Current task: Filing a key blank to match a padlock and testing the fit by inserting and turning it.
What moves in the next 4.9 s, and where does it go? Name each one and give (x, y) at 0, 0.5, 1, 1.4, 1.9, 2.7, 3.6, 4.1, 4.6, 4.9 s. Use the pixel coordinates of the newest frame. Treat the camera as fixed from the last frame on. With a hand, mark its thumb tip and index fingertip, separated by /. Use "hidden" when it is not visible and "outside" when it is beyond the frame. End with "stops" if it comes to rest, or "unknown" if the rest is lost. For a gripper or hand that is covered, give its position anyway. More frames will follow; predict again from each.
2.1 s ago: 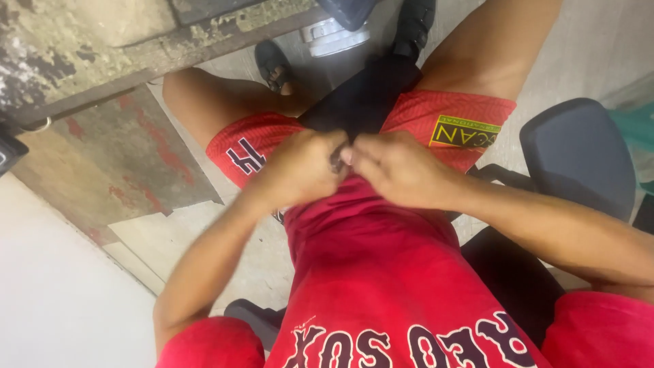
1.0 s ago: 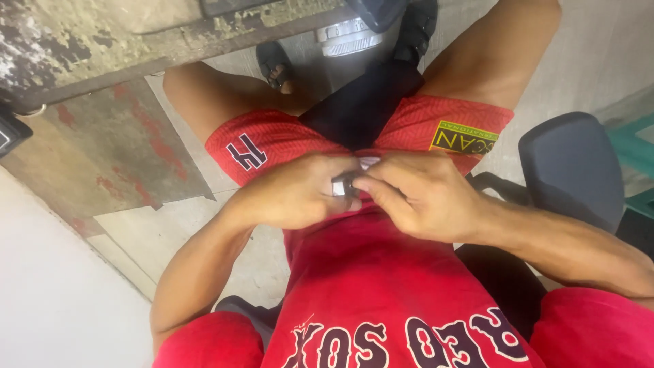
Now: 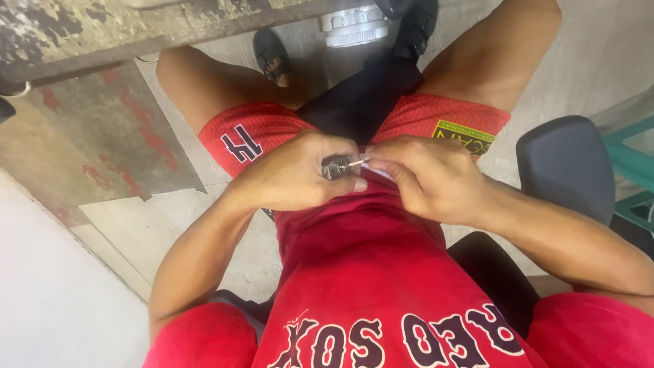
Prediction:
silver padlock: (338, 167) (338, 154) (338, 156) (337, 158) (349, 162) hidden (348, 155) (347, 152) (345, 151) (363, 137)
metal key blank: (358, 163) (354, 152) (351, 158) (354, 159) (360, 156) (368, 152) hidden hidden hidden hidden
left hand: (358, 188)/(359, 179) (359, 180)/(358, 174) (352, 160)/(350, 155) (366, 141)/(361, 142) (363, 144)/(359, 143) (357, 134)/(355, 122) (346, 143)/(344, 141) (353, 154)/(349, 149) (351, 158)/(349, 151) (349, 129)/(347, 128)
right hand: (379, 160)/(370, 160) (378, 152)/(366, 154) (383, 165)/(366, 162) (388, 181)/(366, 164) (386, 180)/(366, 153) (373, 141)/(373, 173) (359, 145)/(364, 158) (355, 154)/(361, 155) (356, 154)/(360, 153) (371, 138)/(370, 136)

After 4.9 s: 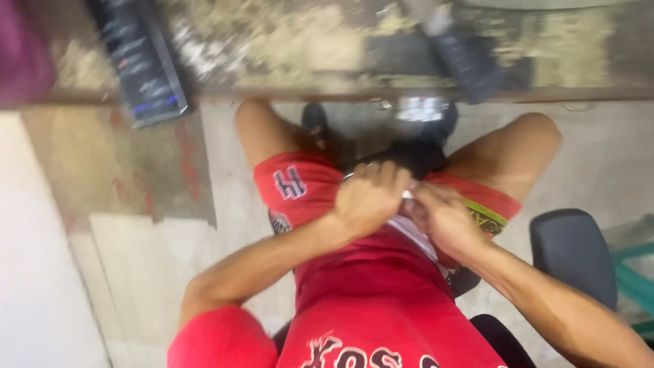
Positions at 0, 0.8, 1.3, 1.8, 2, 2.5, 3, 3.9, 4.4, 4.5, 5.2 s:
silver padlock: (407, 195) (377, 213) (352, 227) (269, 107) (218, 33) stops
metal key blank: hidden hidden (375, 221) (438, 153) (390, 123) (315, 81) (302, 65) (326, 58) (324, 61) (324, 62) hidden
flat metal file with black handle: (455, 49) (455, 49) (455, 49) (455, 49) (455, 49) (439, 12) (414, 67) (397, 108) (382, 103) (370, 73) (380, 90)
left hand: (398, 187)/(395, 186) (373, 199)/(375, 188) (340, 227)/(329, 224) (308, 47)/outside (317, 112)/(303, 85) (301, 101)/(311, 84) (290, 76)/(292, 72) (296, 78)/(312, 65) (276, 85)/(306, 76) (281, 82)/(307, 77) (282, 85)/(304, 75)
right hand: (408, 201)/(406, 199) (390, 192)/(391, 196) (417, 224)/(421, 230) (451, 167)/(454, 149) (401, 159)/(412, 141) (411, 49)/(433, 12) (401, 113)/(424, 76) (398, 152)/(403, 118) (384, 146)/(383, 115) (378, 123)/(374, 91) (380, 129)/(379, 97)

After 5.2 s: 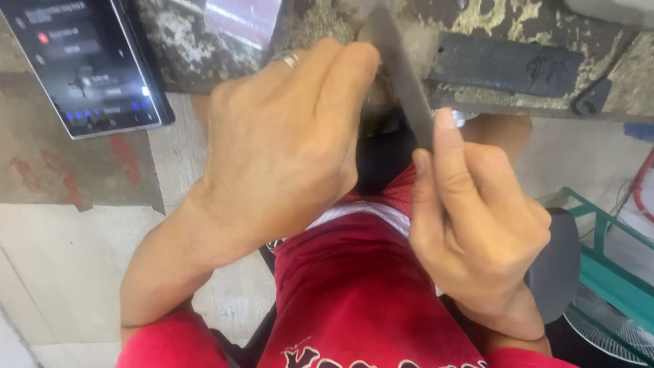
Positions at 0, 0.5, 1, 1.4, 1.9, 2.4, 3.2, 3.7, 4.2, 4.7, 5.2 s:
metal key blank: hidden hidden (386, 63) (386, 61) (386, 59) (386, 56) hidden hidden hidden (353, 64) (377, 73)
flat metal file with black handle: (409, 90) (418, 122) (434, 98) (401, 89) (424, 123) (441, 81) (443, 86) (403, 90) (417, 123) (442, 100) (407, 107)
left hand: (313, 92)/(349, 81) (318, 102)/(351, 85) (314, 101)/(346, 96) (315, 100)/(342, 108) (313, 94)/(346, 103) (315, 107)/(346, 87) (325, 104)/(372, 35) (318, 103)/(339, 95) (322, 89)/(345, 102) (336, 72)/(357, 67) (345, 90)/(376, 55)
right hand: (430, 152)/(445, 119) (440, 181)/(458, 156) (451, 169)/(476, 148) (424, 157)/(441, 122) (444, 186)/(463, 162) (445, 138)/(469, 104) (451, 144)/(475, 114) (425, 146)/(440, 112) (443, 186)/(462, 161) (459, 159)/(482, 126) (437, 173)/(459, 147)

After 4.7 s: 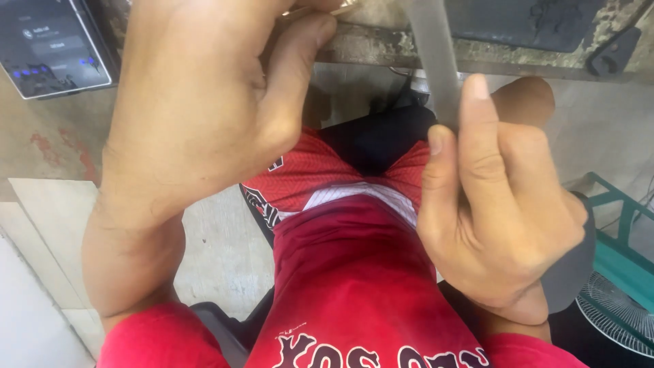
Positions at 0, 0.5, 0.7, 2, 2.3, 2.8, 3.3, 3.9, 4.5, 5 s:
metal key blank: (322, 7) (349, 17) (335, 14) hidden hidden (359, 1) hidden hidden hidden outside
flat metal file with black handle: (437, 59) (402, 72) (408, 70) (425, 61) (403, 74) (428, 70) (413, 81) (418, 78) (419, 65) (419, 80)
left hand: (304, 19)/(325, 11) (314, 41)/outside (298, 17)/outside (301, 15)/outside (300, 12)/outside (309, 17)/(338, 36) (307, 19)/(331, 57) (323, 22)/(334, 54) (299, 46)/(333, 46) (275, 42)/outside
right hand: (449, 125)/(475, 84) (427, 143)/(450, 111) (431, 143)/(453, 112) (439, 134)/(456, 106) (422, 148)/(437, 118) (451, 143)/(469, 117) (432, 154)/(451, 123) (436, 146)/(457, 120) (438, 118)/(456, 87) (441, 154)/(464, 127)

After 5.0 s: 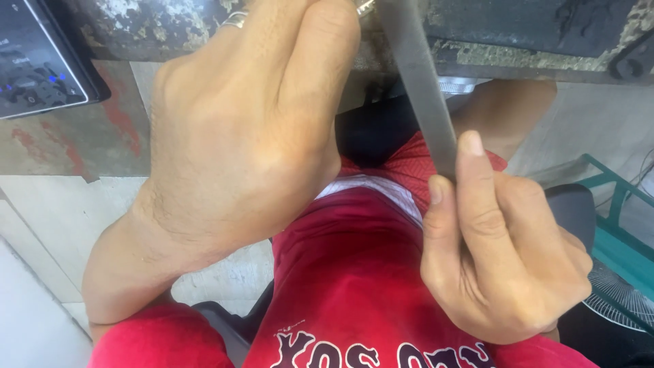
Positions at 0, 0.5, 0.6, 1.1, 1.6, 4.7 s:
flat metal file with black handle: (424, 90) (414, 40) (457, 54) (393, 49) (421, 84) (409, 126)
left hand: (268, 59)/outside (300, 26)/(333, 40) (300, 29)/(332, 28) (290, 29)/(337, 25) (282, 37)/(332, 33) unknown
right hand: (447, 168)/(472, 142) (431, 103)/(452, 58) (458, 105)/(491, 59) (417, 111)/(436, 60) (447, 153)/(468, 126) (414, 174)/(422, 129)

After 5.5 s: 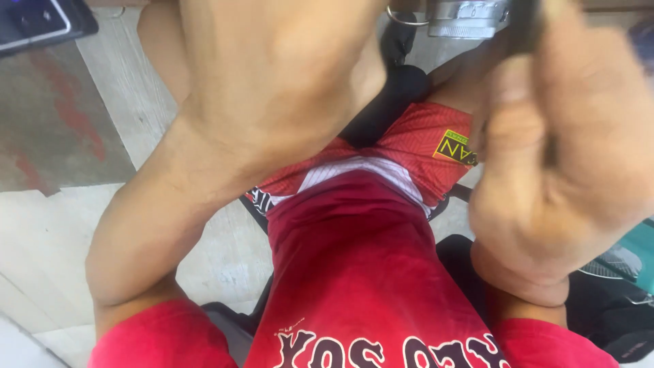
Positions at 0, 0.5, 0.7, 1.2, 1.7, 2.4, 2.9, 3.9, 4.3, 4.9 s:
flat metal file with black handle: (523, 26) (470, 41) (462, 45) outside outside outside (458, 2) outside (460, 23) (453, 14)
right hand: (478, 93)/(496, 24) (489, 106)/(492, 59) (480, 114)/(486, 66) (492, 54)/outside (492, 72)/(498, 20) (480, 88)/(489, 34) (483, 98)/(489, 50) (513, 28)/outside (481, 92)/(488, 49) (464, 83)/(479, 30)

